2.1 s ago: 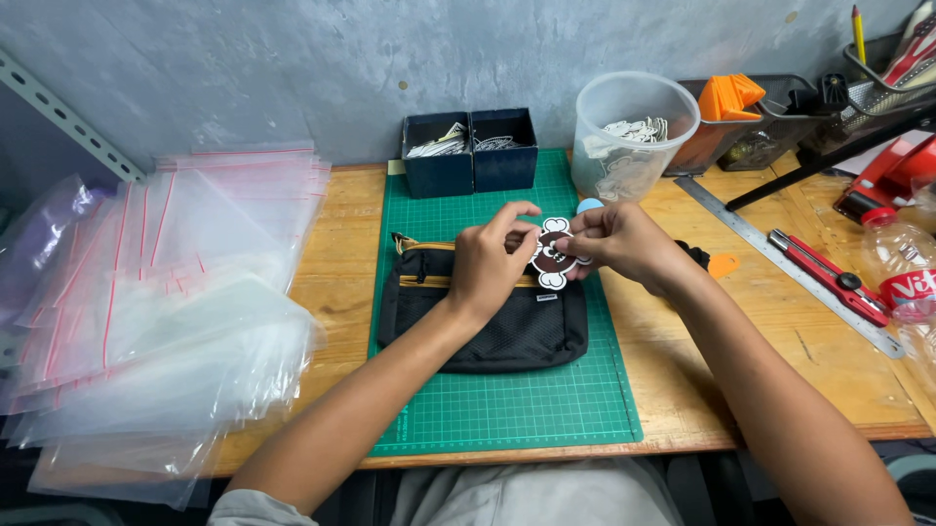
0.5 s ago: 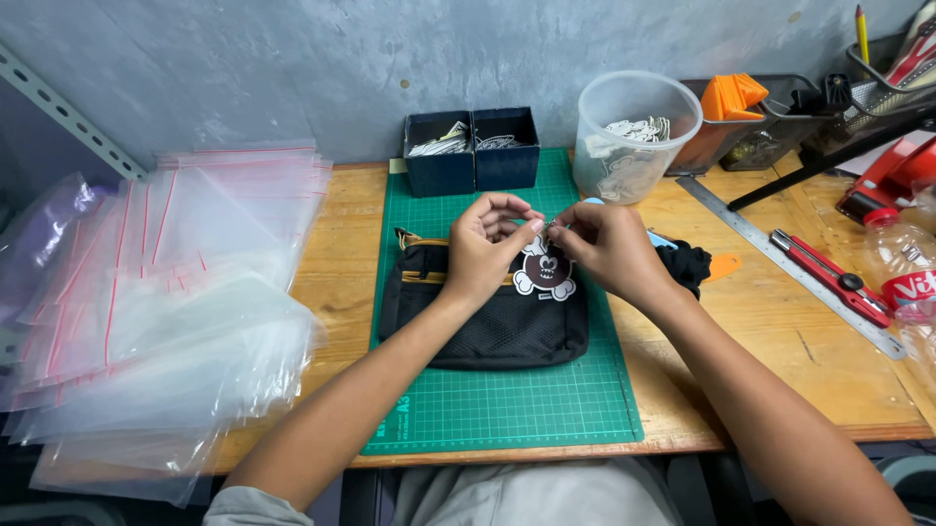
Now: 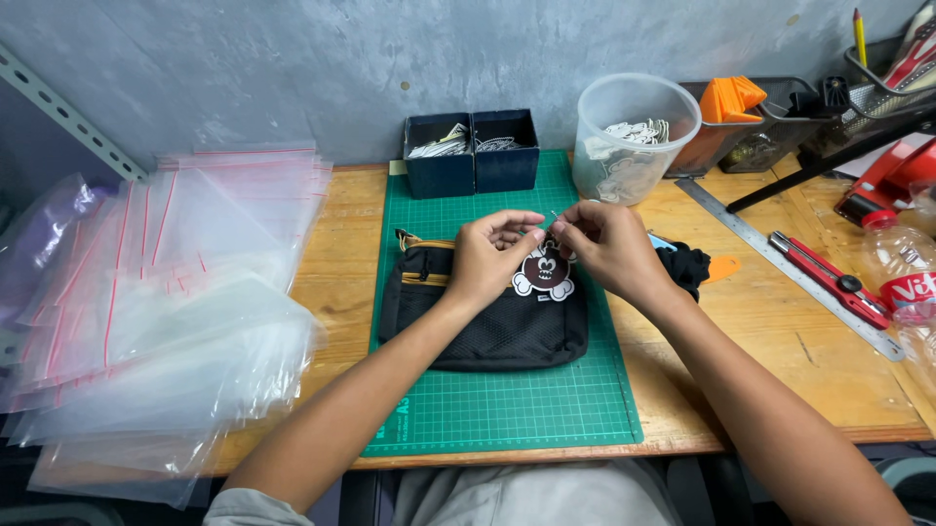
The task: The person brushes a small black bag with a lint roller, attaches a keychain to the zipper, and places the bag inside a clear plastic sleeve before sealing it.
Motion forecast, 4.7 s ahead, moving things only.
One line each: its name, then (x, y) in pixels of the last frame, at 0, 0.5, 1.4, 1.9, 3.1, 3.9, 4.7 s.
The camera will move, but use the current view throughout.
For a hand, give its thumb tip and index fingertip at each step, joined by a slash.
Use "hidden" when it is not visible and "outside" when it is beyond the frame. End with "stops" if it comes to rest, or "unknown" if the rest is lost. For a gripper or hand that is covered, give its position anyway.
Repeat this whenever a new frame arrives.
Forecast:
left hand: (544, 234)/(542, 215) (540, 233)/(540, 208) (544, 240)/(539, 198) (545, 242)/(543, 200) (553, 232)/(557, 228) (553, 233)/(556, 233) (547, 250)/(543, 245)
right hand: (558, 230)/(554, 234) (559, 234)/(554, 237) (555, 225)/(549, 216) (552, 228)/(552, 222) (561, 228)/(558, 213) (559, 219)/(560, 222) (551, 232)/(556, 231)

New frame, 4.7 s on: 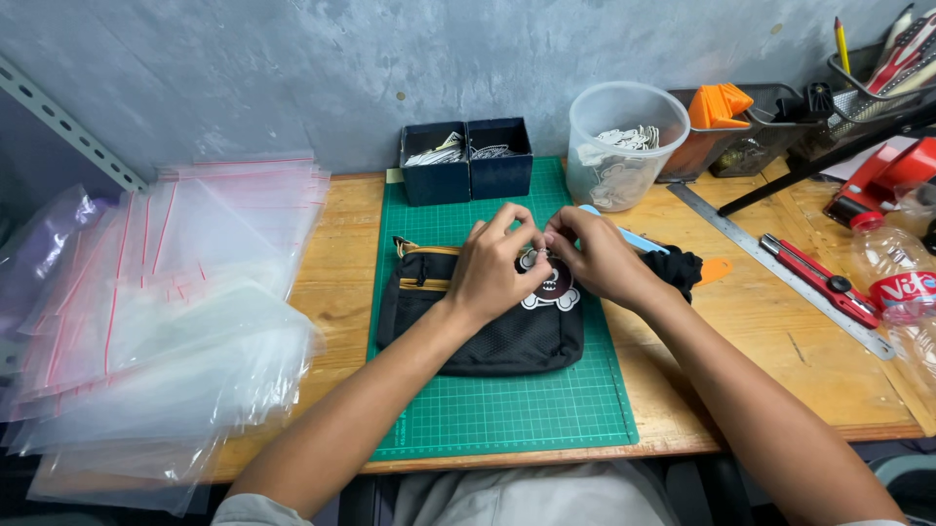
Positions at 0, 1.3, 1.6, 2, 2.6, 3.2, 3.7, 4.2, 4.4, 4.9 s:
left hand: (541, 255)/(537, 250) (527, 238)/(532, 235) (531, 243)/(534, 231) (530, 245)/(533, 234) (522, 239)/(537, 231) (527, 248)/(537, 235) (526, 255)/(526, 250) (520, 240)/(521, 233) (528, 252)/(531, 237) (510, 254)/(512, 243)
right hand: (545, 237)/(550, 236) (539, 240)/(545, 236) (540, 242)/(546, 239) (538, 244)/(539, 240) (541, 246)/(538, 245) (539, 250)/(539, 247) (536, 259)/(540, 256) (535, 254)/(539, 253) (537, 252)/(540, 253) (543, 254)/(543, 249)

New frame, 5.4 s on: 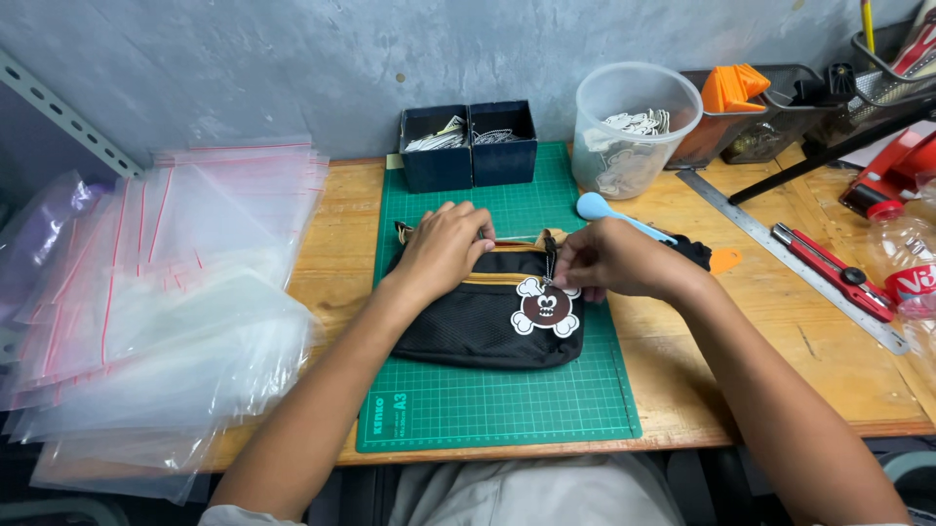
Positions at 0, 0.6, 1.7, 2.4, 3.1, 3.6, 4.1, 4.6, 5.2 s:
black zippered pouch: (481, 301) (482, 300) (485, 309) (485, 309) (485, 309) (485, 309) (485, 309) (518, 307) (554, 272)
skull and crossbones keychain: (546, 305) (531, 280) (531, 280) (531, 280) (531, 280) (531, 280) (531, 280) (571, 296) (618, 270)
clear plastic zip sleeve: hidden hidden (212, 243) (205, 183) (331, 151) (373, 209) (375, 201) (369, 186) (397, 227)
left hand: (489, 247)/(486, 242) (481, 252)/(478, 248) (231, 284)/(201, 260) (268, 261)/(243, 222) (397, 170)/(367, 169) (424, 229)/(422, 243) (389, 190)/(377, 199) (390, 222)/(410, 194) (422, 294)/(475, 218)
right hand: (561, 287)/(561, 283) (540, 255)/(537, 232) (259, 233)/(252, 228) (240, 174)/(238, 180) (393, 218)/(400, 211) (447, 244)/(432, 239) (451, 233)/(458, 239) (517, 263)/(498, 251) (538, 236)/(535, 231)

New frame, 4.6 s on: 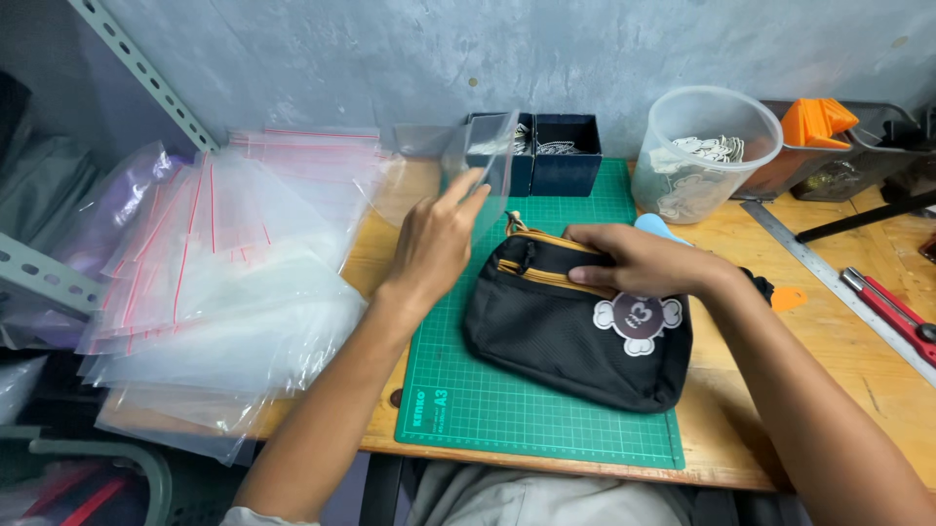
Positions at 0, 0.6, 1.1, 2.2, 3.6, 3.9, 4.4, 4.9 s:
black zippered pouch: (578, 320) (617, 290) (598, 307) (522, 269) (469, 256) stops
skull and crossbones keychain: (638, 316) (688, 296) (658, 314) (586, 276) (525, 261) stops
clear plastic zip sleeve: (446, 183) (473, 226) (462, 236) (469, 245) (466, 256) stops
left hand: (460, 220)/(485, 195) (489, 295)/(551, 226) (532, 338)/(560, 252) (543, 286)/(560, 203) (507, 235)/(512, 220) (507, 235)/(510, 221) (505, 234)/(505, 218) (503, 237)/(502, 218)
right hand: (582, 276)/(563, 261) (605, 251)/(600, 246) (579, 256)/(562, 226) (598, 248)/(612, 232) (500, 142)/(496, 136) (502, 134)/(500, 132) (503, 120)/(513, 128) (498, 143)/(494, 136)

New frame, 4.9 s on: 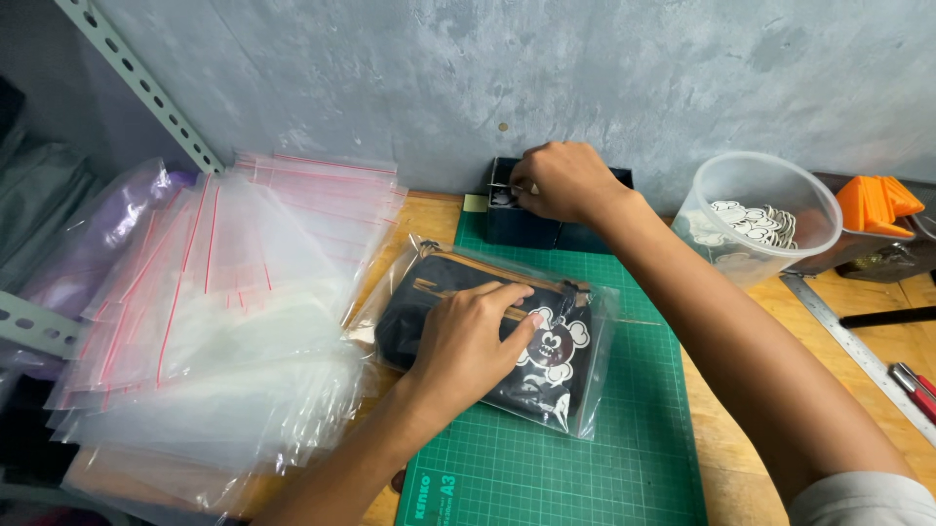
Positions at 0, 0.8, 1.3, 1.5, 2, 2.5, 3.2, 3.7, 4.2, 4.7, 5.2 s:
black zippered pouch: (486, 333) (486, 333) (495, 344) (500, 341) (498, 340) (505, 344) (503, 346) (505, 344) (515, 349) (519, 350) (523, 348)
skull and crossbones keychain: (550, 345) (550, 345) (566, 357) (571, 356) (567, 349) (577, 337) (574, 351) (577, 349) (589, 352) (593, 356) (596, 349)
clear plastic zip sleeve: (484, 335) (484, 335) (496, 344) (499, 341) (500, 341) (503, 336) (504, 338) (504, 338) (509, 339) (512, 341) (517, 339)
black and white logo stickers: (518, 188) (550, 178) (667, 361) (593, 355) (571, 373) (582, 386) (570, 369) (591, 387) (599, 392) (603, 393) (606, 382)
left hand: (532, 315)/(531, 290) (547, 333)/(540, 286) (576, 433)/(579, 289) (583, 423)/(585, 281) (587, 419)/(584, 277) (597, 429)/(589, 300) (596, 419)/(588, 286) (589, 445)/(597, 323) (602, 458)/(608, 344) (604, 455)/(612, 340) (607, 443)/(615, 333)
right hand: (526, 194)/(522, 185) (572, 167)/(559, 151) (682, 334)/(679, 333) (608, 343)/(607, 332) (590, 362)/(582, 338) (615, 352)/(599, 335) (580, 333)/(573, 325) (621, 286)/(616, 288) (621, 285)/(617, 294) (626, 309)/(629, 326) (622, 322)/(632, 340)

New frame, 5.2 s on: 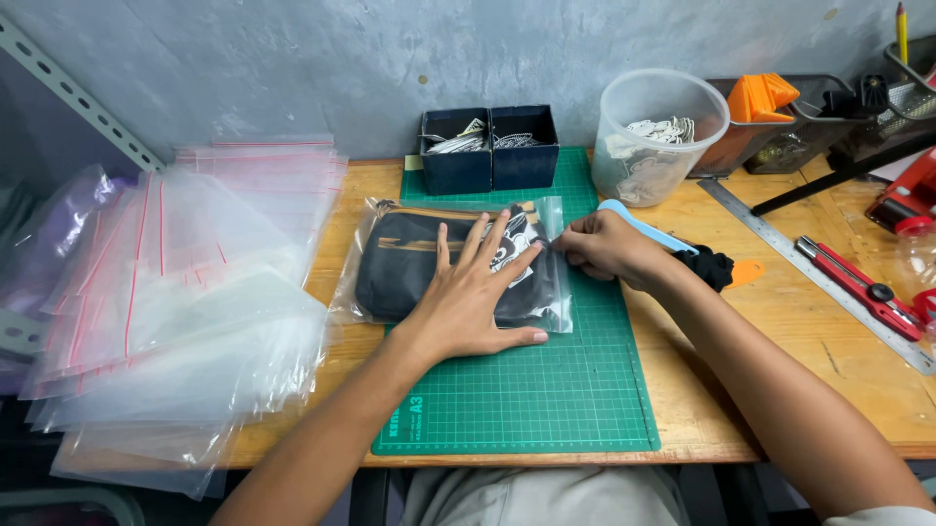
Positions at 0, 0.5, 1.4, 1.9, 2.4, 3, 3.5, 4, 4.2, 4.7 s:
skull and crossbones keychain: (513, 250) (512, 249) (516, 253) (482, 272) (481, 276) (515, 265) (515, 265) (515, 265) hidden hidden
clear plastic zip sleeve: (455, 266) (455, 267) (457, 268) (460, 269) (461, 277) (473, 276) stops
black and white logo stickers: (513, 264) (511, 262) (517, 271) hidden hidden (530, 281) (530, 281) (530, 281) hidden hidden
black cloth: (708, 266) (708, 266) (708, 266) (708, 266) (708, 266) (708, 266) (710, 252) (541, 241) (539, 245) (554, 251)
left hand: (545, 340)/(540, 245) (549, 337)/(542, 259) (553, 331)/(541, 254) (486, 293)/(465, 222) (488, 306)/(466, 231) (485, 278)/(462, 229) (561, 295)/(571, 275) (518, 227)/(521, 228) (519, 223)/(514, 234) (557, 283)/(542, 232)
right hand: (555, 244)/(566, 257) (553, 241)/(561, 255) (561, 282)/(579, 297) (473, 277)/(468, 231) (470, 288)/(469, 241) (524, 245)/(513, 205) (733, 235)/(700, 243) (572, 213)/(565, 216) (568, 212)/(567, 220) (570, 193)/(571, 221)

